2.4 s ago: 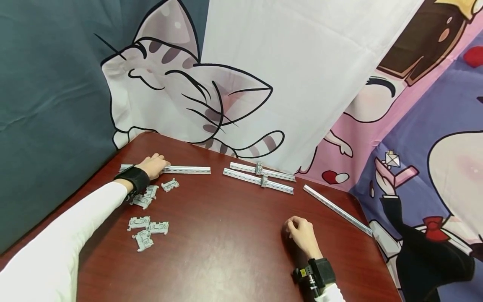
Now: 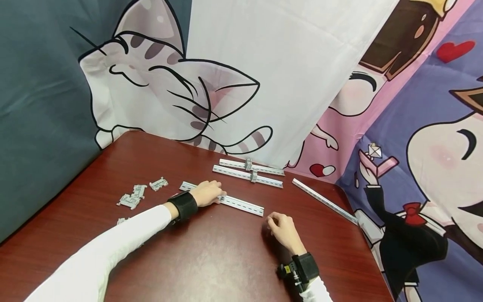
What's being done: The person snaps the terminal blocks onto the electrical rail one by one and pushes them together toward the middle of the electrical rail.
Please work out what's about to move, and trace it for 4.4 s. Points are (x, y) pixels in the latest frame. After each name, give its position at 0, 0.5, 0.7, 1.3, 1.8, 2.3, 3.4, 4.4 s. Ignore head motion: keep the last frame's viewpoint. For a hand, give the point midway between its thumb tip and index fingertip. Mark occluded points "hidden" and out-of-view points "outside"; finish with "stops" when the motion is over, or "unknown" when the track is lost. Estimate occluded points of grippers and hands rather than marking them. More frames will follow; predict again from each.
slotted metal DIN rail: (222, 199) (230, 203) (232, 204) stops
gray terminal block: (158, 184) (158, 184) (158, 184) (159, 183) (160, 183) (166, 183) (196, 187) hidden
left hand: (216, 200) (224, 204) (227, 206) (188, 182) (152, 183) (158, 186) (188, 192) (194, 196)
right hand: (261, 222) (254, 221) (250, 221) (242, 222) (238, 222) (238, 224) (225, 212) (222, 213)

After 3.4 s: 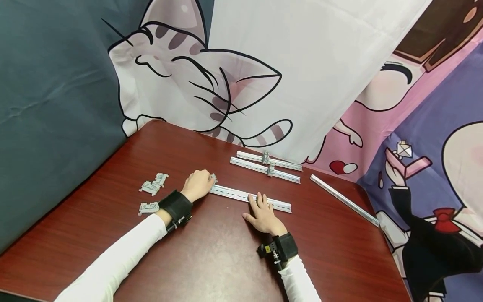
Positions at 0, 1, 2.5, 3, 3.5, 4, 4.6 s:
gray terminal block: (213, 179) hidden hidden (218, 188) stops
gray terminal block: (160, 180) (160, 180) (160, 180) (160, 180) (158, 185) (165, 177) (174, 181)
left hand: (205, 183) (210, 187) (215, 190) (205, 179) (158, 177) (157, 181) (168, 180)

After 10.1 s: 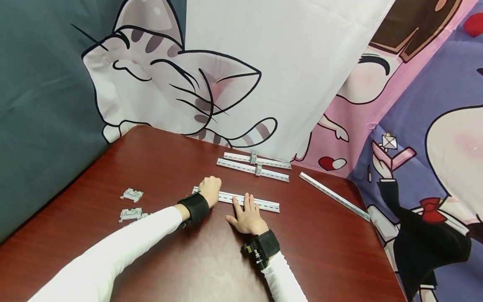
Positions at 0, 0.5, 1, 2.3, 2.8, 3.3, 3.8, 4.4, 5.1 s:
gray terminal block: (148, 219) (148, 219) (148, 219) (148, 219) (148, 219) (148, 219) (151, 219) (162, 223) hidden
left hand: (211, 188) (208, 187) (211, 184) (209, 180) (168, 188) (143, 217) (147, 220) (162, 210) (159, 213)

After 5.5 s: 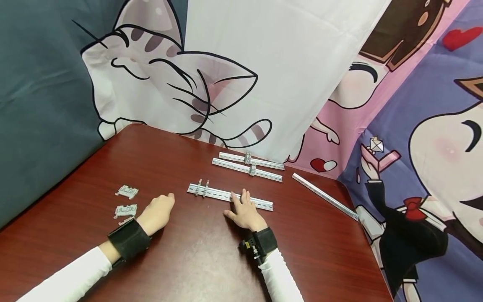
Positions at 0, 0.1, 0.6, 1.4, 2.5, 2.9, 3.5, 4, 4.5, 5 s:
gray terminal block: hidden hidden (209, 198) (244, 193) hidden hidden hidden hidden hidden (238, 195)
left hand: (164, 204) (170, 203) (206, 203) (239, 192) (247, 190) (246, 191) (246, 193) (243, 198) (236, 196) (227, 184)
right hand: (223, 202) (227, 201) (244, 203) (248, 206) stops

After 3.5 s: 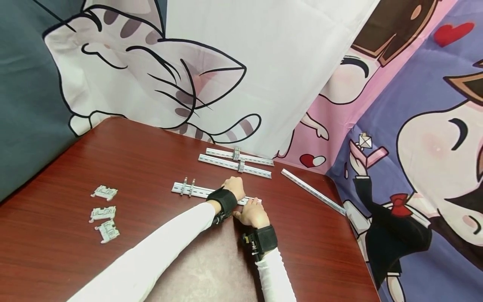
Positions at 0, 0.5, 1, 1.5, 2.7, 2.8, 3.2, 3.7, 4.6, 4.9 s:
gray terminal block: (184, 186) (184, 186) (184, 186) (184, 186) (184, 186) (184, 186) (184, 186) (197, 189) (219, 195) (223, 194)
gray terminal block: (192, 187) (192, 187) (192, 187) (192, 187) (215, 195) (221, 195) stops
left hand: (234, 192) (232, 197) (224, 196) (215, 184) (210, 190) (214, 191) (218, 194) (180, 185) (210, 194) (214, 195)

